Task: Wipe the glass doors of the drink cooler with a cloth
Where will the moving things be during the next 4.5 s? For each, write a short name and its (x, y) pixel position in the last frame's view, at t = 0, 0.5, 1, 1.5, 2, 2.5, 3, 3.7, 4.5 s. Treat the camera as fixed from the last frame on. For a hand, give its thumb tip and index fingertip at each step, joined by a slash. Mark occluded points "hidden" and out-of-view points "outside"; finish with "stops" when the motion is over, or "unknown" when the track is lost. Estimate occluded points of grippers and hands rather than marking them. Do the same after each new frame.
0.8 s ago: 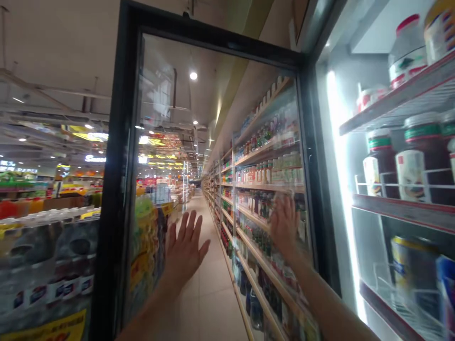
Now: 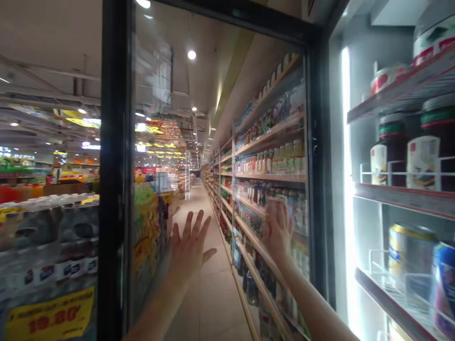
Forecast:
small white cloth: (277, 207) (294, 227) (270, 239) (254, 255) (257, 272) (249, 263) (304, 231) (278, 223) (308, 204)
left hand: (214, 244)/(210, 219) (216, 258)/(210, 230) (212, 258)/(210, 231) (211, 278)/(209, 248) (213, 276)/(209, 247) (215, 278)/(210, 250) (208, 276)/(209, 250) (206, 249)/(203, 222) (200, 243)/(201, 217)
right hand: (263, 226)/(263, 210) (273, 241)/(276, 223) (265, 256)/(261, 239) (260, 272)/(253, 256) (261, 292)/(255, 277) (252, 279)/(244, 265) (285, 251)/(287, 234) (275, 234)/(272, 219) (297, 220)/(303, 205)

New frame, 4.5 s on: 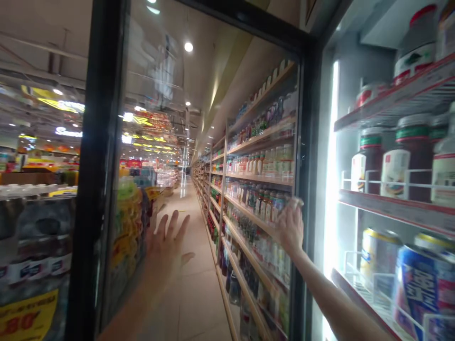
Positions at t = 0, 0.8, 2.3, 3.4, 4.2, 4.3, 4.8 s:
small white cloth: (294, 207) (266, 187) (255, 182) (257, 151) (266, 144) (242, 146) (206, 173)
left hand: (184, 243)/(187, 216) (187, 232)/(187, 194) (182, 228)/(187, 193) (166, 194)/(161, 155) stops
right hand: (282, 222)/(289, 207) (251, 204)/(254, 187) (257, 196)/(253, 182) (243, 167)/(246, 151) (246, 157)/(250, 141) (234, 164)/(233, 147) (219, 184)/(211, 168)

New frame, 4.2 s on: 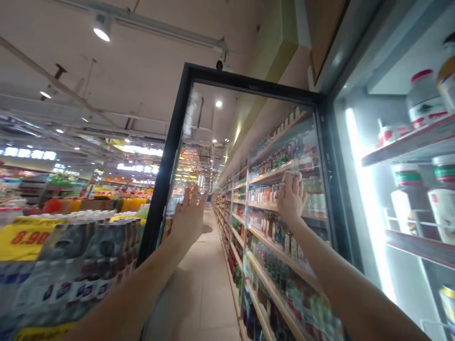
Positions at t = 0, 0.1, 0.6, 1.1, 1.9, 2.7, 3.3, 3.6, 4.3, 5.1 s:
small white cloth: (291, 180) (269, 182) (239, 207) (258, 211) (258, 222) (251, 242) (269, 214) (239, 265) (271, 251) (281, 192)
left hand: (206, 229)/(206, 193) (206, 228)/(205, 193) (206, 228)/(205, 195) (204, 226)/(202, 197) (222, 242)/(222, 209) (221, 249)/(222, 219) (216, 268)/(220, 231) (211, 270)/(219, 234) (206, 265)/(217, 234) (208, 268)/(218, 235)
right hand: (273, 192)/(275, 177) (263, 199)/(261, 183) (251, 217)/(243, 202) (267, 225)/(262, 209) (270, 238)/(264, 222) (264, 256)/(255, 239) (257, 241)/(255, 222) (253, 274)/(237, 261) (286, 263)/(278, 245) (275, 207)/(277, 191)

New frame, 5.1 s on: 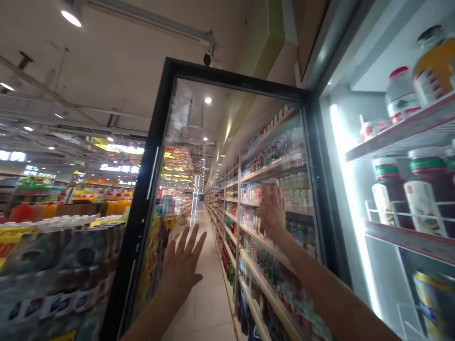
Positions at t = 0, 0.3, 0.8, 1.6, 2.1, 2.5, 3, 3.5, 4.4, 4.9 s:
small white cloth: (270, 189) (230, 206) (196, 178) (226, 170) (182, 172) (167, 224) (209, 308) (210, 320) (212, 223) (233, 246)
left hand: (196, 270)/(206, 235) (220, 228)/(223, 208) (208, 186)/(203, 174) (231, 183)/(230, 170) (204, 188)/(200, 173) (183, 250)/(182, 229) (190, 332)/(205, 314) (194, 333)/(209, 309) (215, 270)/(224, 247) (228, 270)/(239, 249)
right hand: (264, 204)/(266, 188) (238, 212)/(239, 193) (259, 213)/(263, 195) (262, 214)/(262, 198) stops

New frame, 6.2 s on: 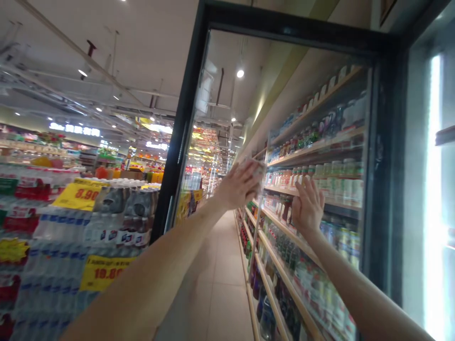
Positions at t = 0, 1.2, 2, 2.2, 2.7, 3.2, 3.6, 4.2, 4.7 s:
small white cloth: (255, 172) (221, 142) (228, 142) (228, 148) (215, 155) (249, 167) (261, 158) (234, 134) (235, 152)
left hand: (255, 198)/(262, 180) (239, 163)/(238, 146) (241, 161)/(238, 144) (235, 164)/(234, 147) (229, 175)/(227, 156) (242, 177)/(245, 157) (255, 172)/(257, 153) (252, 156)/(247, 134) (239, 159)/(235, 136)
right hand: (295, 198)/(295, 182) (293, 197)/(294, 183) (294, 197)/(294, 183) (294, 197)/(294, 184) (293, 198)/(294, 184) (295, 198)/(294, 183) (295, 198)/(294, 183) (297, 198)/(295, 183) (288, 191)/(291, 173)

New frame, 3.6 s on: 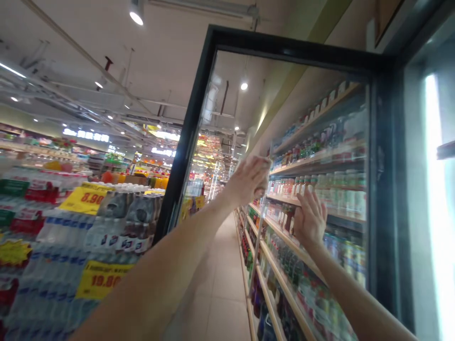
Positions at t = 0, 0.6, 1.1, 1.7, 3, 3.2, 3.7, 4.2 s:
small white cloth: (262, 169) (236, 145) (237, 162) (268, 160) (314, 195) (365, 210) (305, 204) (282, 216)
left hand: (256, 182)/(258, 163) (253, 166)/(249, 146) (241, 169)/(237, 147) (231, 170)/(228, 149) (262, 213)/(259, 190) (262, 212)/(259, 188) (248, 240)/(244, 211) (244, 235)/(244, 210)
right hand: (296, 209)/(295, 194) (298, 209)/(296, 194) (288, 202)/(291, 184) (275, 173)/(275, 159) (317, 212)/(317, 194) (334, 219)/(340, 203) (295, 223)/(295, 205) (287, 235)/(283, 217)

